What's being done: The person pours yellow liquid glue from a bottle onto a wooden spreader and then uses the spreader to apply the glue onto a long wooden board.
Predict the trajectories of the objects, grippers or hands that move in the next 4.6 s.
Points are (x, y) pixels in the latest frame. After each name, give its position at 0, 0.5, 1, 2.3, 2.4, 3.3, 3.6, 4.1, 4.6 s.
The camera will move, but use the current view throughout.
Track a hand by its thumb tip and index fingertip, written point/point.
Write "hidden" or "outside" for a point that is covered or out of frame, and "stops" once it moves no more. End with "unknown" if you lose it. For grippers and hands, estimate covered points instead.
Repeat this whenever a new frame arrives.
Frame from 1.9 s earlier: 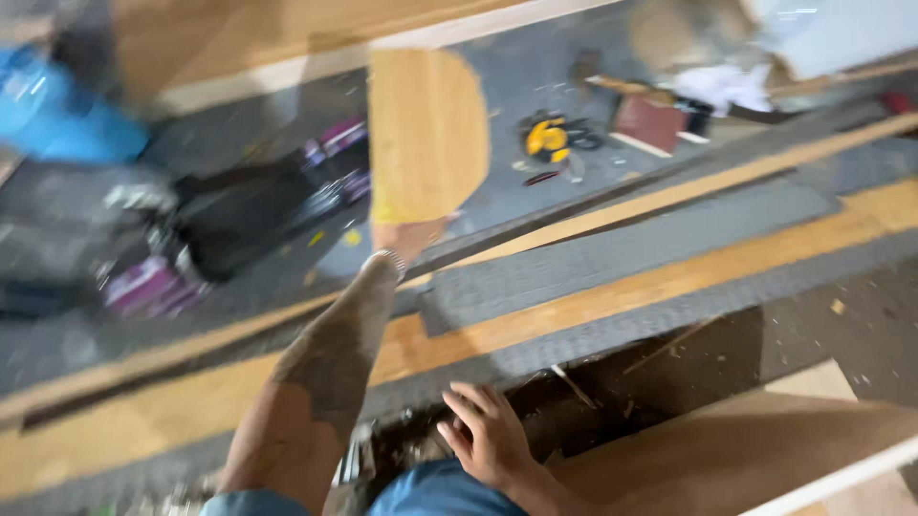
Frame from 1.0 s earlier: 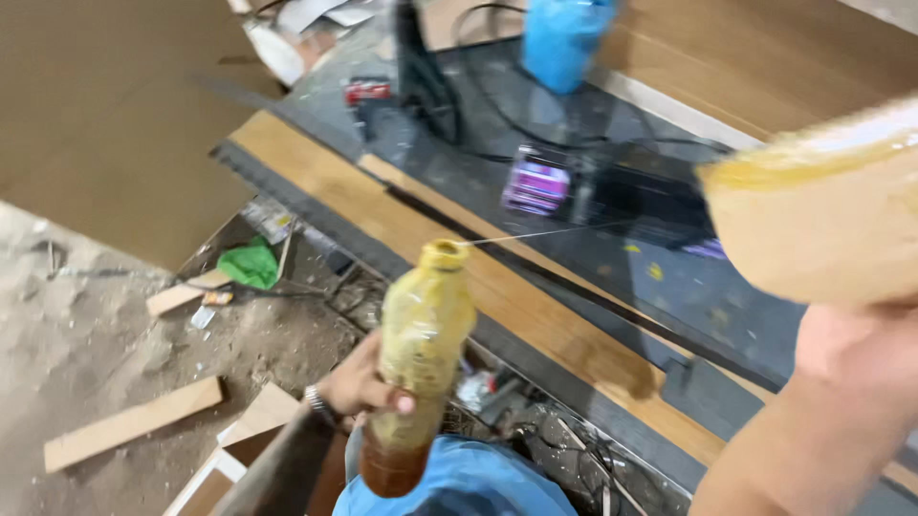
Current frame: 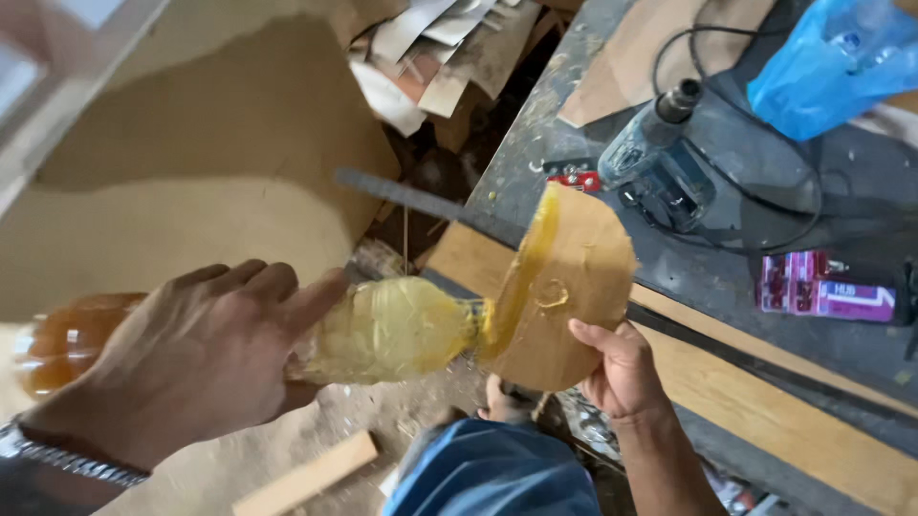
wooden glue spreader: (559, 290) (517, 267) (512, 290) (493, 343) (487, 351) (513, 430) (655, 434) (669, 436) outside
plastic bottle of yellow glue: (258, 338) (242, 80) (275, 49) (390, 46) (400, 52) (502, 215) (432, 109) (527, 125) (492, 154)
left hand: (311, 389)/(334, 280) (287, 96)/(367, 112) (283, 118)/(354, 92) (381, 127)/(473, 40) (399, 135)/(476, 50) (497, 271)/(495, 212) (481, 166)/(445, 110) (552, 162)/(525, 110) (409, 250)/(406, 239)
right hand: (573, 325)/(565, 285) (513, 298)/(539, 265) (496, 324)/(519, 300) (497, 381)/(521, 334) (495, 389)/(518, 329) (550, 467)/(602, 391) (635, 478)/(606, 438) (644, 499)/(644, 473) outside

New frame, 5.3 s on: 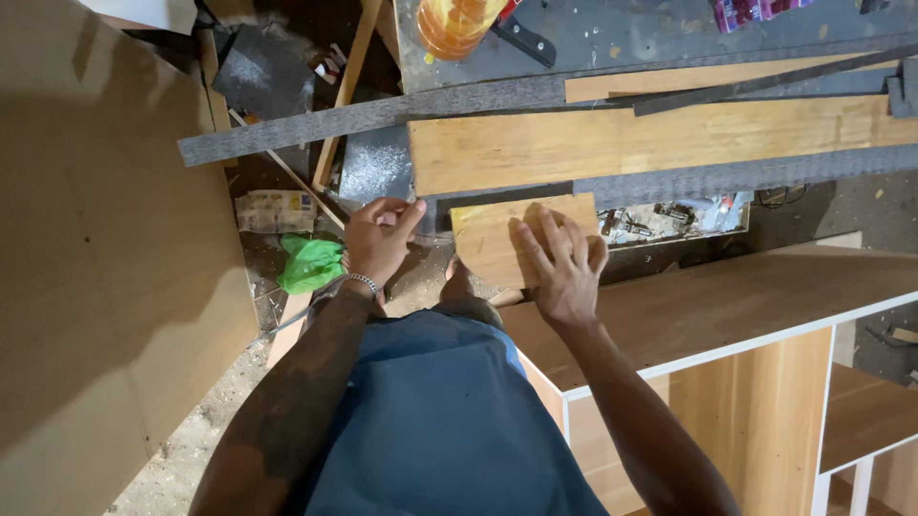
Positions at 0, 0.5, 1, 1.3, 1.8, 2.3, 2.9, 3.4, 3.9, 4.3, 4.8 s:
wooden glue spreader: (524, 239) (512, 227) (517, 241) (512, 223) (518, 226) (517, 237) (499, 244) (484, 231) (488, 229) (488, 252) (608, 246)
left hand: (425, 205)/(409, 205) (421, 207)/(417, 226) (421, 207)/(413, 226) (423, 206)/(415, 224) (422, 207)/(415, 225) (420, 209)/(413, 226) (406, 224)/(406, 235) (432, 253)/(423, 240) (432, 244)/(424, 234) (398, 264)/(385, 247) (406, 263)/(371, 234)
right hand: (548, 265)/(518, 226) (534, 248)/(503, 212) (552, 273)/(515, 228) (545, 256)/(514, 218) (550, 262)/(518, 217) (567, 266)/(520, 233) (530, 278)/(496, 228) (518, 262)/(480, 214) (523, 265)/(487, 214) (532, 287)/(486, 241) (631, 271)/(608, 230)

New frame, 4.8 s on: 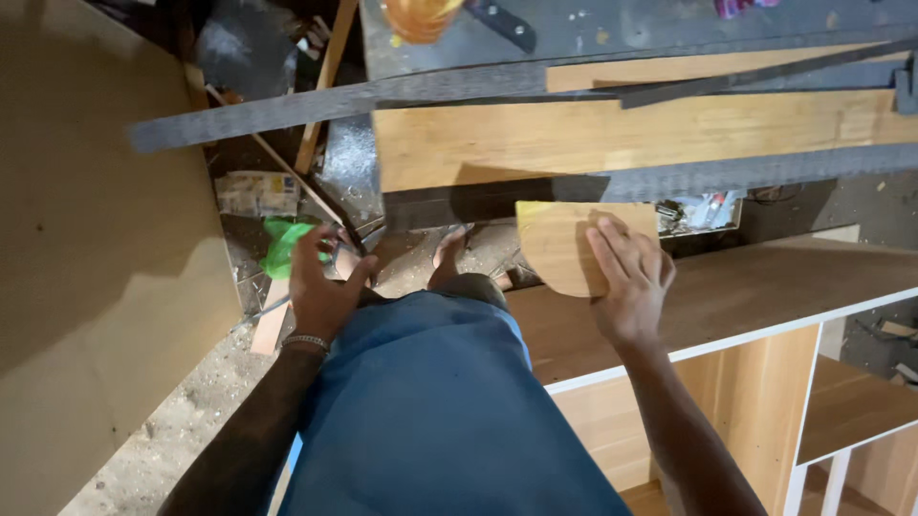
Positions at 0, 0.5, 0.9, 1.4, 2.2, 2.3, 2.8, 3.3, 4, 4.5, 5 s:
wooden glue spreader: (587, 248) (577, 216) (575, 212) (574, 210) (651, 212) (647, 209) (648, 203) (646, 206) (715, 201) (707, 210) (717, 202)
left hand: (376, 259)/(339, 229) (493, 232)/(446, 178) (506, 223)/(480, 168) (496, 221)/(486, 160) (546, 205)/(567, 172) (554, 200)/(575, 166) (538, 216)/(564, 162) (528, 221)/(560, 155) (596, 200)/(655, 147) stops
right hand: (610, 275)/(588, 232) (599, 237)/(576, 201) (596, 234)/(575, 199) (606, 237)/(579, 199) (680, 243)/(656, 201) (668, 237)/(651, 199) (669, 234)/(652, 195) (688, 240)/(648, 202) (734, 230)/(721, 188) (745, 239)/(714, 197) (768, 231)/(717, 198)

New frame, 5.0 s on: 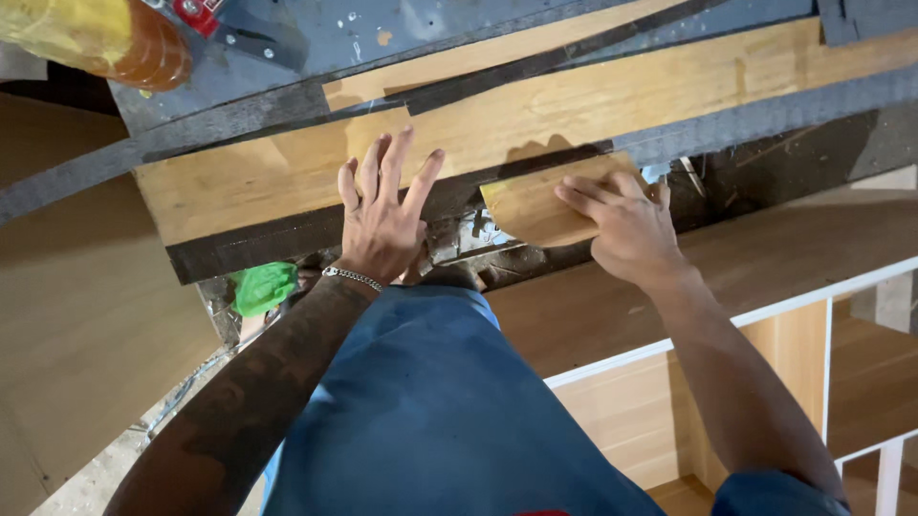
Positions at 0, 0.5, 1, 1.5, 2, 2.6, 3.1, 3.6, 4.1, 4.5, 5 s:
wooden glue spreader: (561, 201) (695, 336) (732, 292) (642, 199) (626, 181) (624, 186) (621, 182) (697, 200) (697, 159) (702, 172) (709, 173)
left hand: (413, 222)/(439, 156) (410, 212)/(446, 166) (458, 231)/(469, 167) (482, 222)/(483, 147) (499, 213)/(515, 137) (497, 207)/(524, 129) (498, 214)/(520, 125) (515, 199)/(552, 138) (575, 160)/(624, 117) (571, 166)/(628, 113) (571, 166)/(634, 105)
right hand: (620, 228)/(563, 196) (645, 356)/(650, 320) (716, 316)/(669, 275) (646, 207)/(626, 185) (641, 194)/(615, 168) (648, 210)/(614, 174) (667, 222)/(610, 178) (733, 242)/(688, 191) (707, 169)/(692, 147) (728, 194)/(699, 155) (763, 204)/(700, 170)

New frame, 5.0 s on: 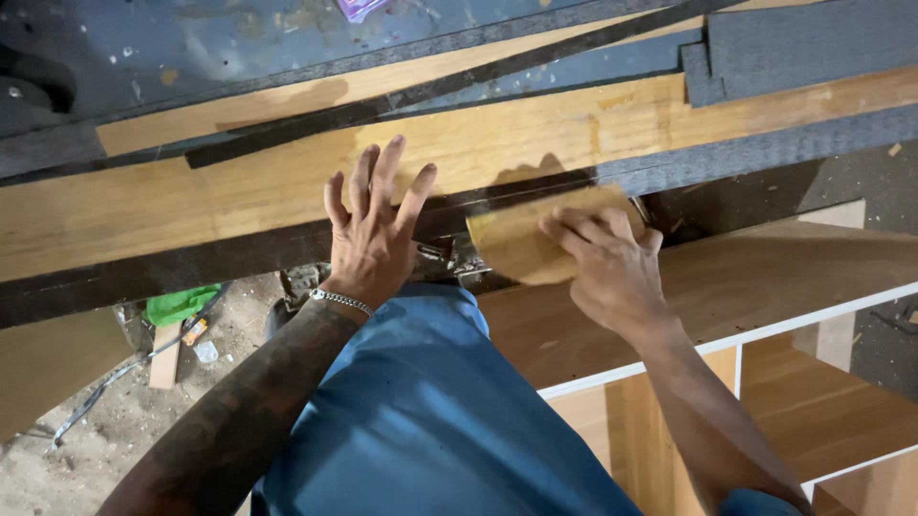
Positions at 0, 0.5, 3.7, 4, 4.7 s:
wooden glue spreader: (552, 235) (622, 215) (747, 232) (713, 207) (700, 187)
plastic bottle of yellow glue: hidden hidden (343, 276) (429, 315) (453, 318)
left hand: (392, 224)/(433, 171) (469, 230)/(505, 193) (375, 290)/(489, 303) (500, 316)/(551, 312) (541, 327)/(578, 328)
right hand: (602, 274)/(546, 231) (644, 245)/(622, 201) (757, 280)/(760, 213) (743, 236)/(715, 196) (726, 220)/(703, 171)

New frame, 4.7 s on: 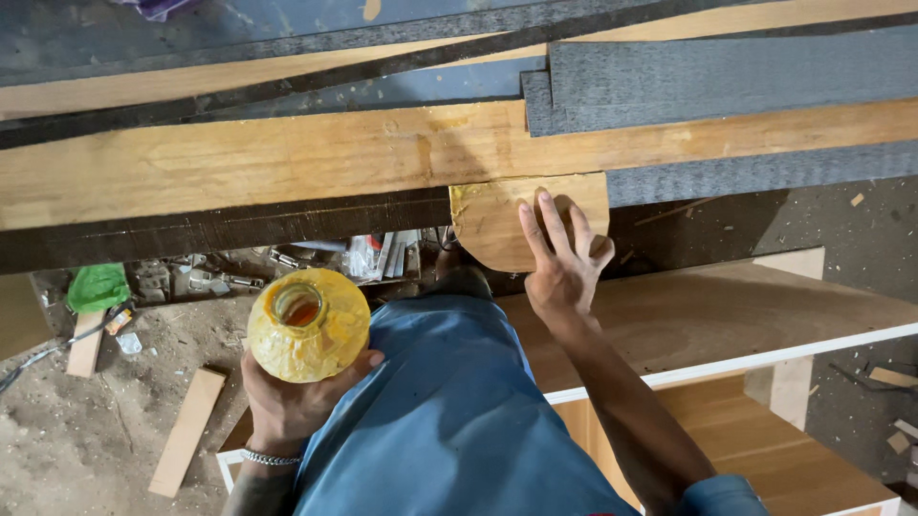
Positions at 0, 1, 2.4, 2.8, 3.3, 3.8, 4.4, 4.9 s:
wooden glue spreader: (529, 221) (528, 252) (543, 265) (560, 250) (563, 269) (562, 257) (567, 267) (574, 322)
plastic bottle of yellow glue: (308, 333) (301, 319) (156, 360) (116, 347) (117, 273) (99, 248) (130, 244) (197, 102)
left hand: (357, 352)/(368, 357) (355, 353)/(295, 290) (167, 338)/(252, 336) (200, 397)/(160, 260) (103, 353)/(213, 232) (95, 258)/(219, 212) (148, 295)/(232, 206) (229, 214)/(272, 8)
right hand: (561, 257)/(524, 205) (565, 299)/(522, 245) (556, 312)/(554, 299) (565, 321)/(579, 259) (574, 316)/(579, 265) (578, 303)/(578, 262) (582, 312)/(584, 268) (607, 368)/(622, 366)

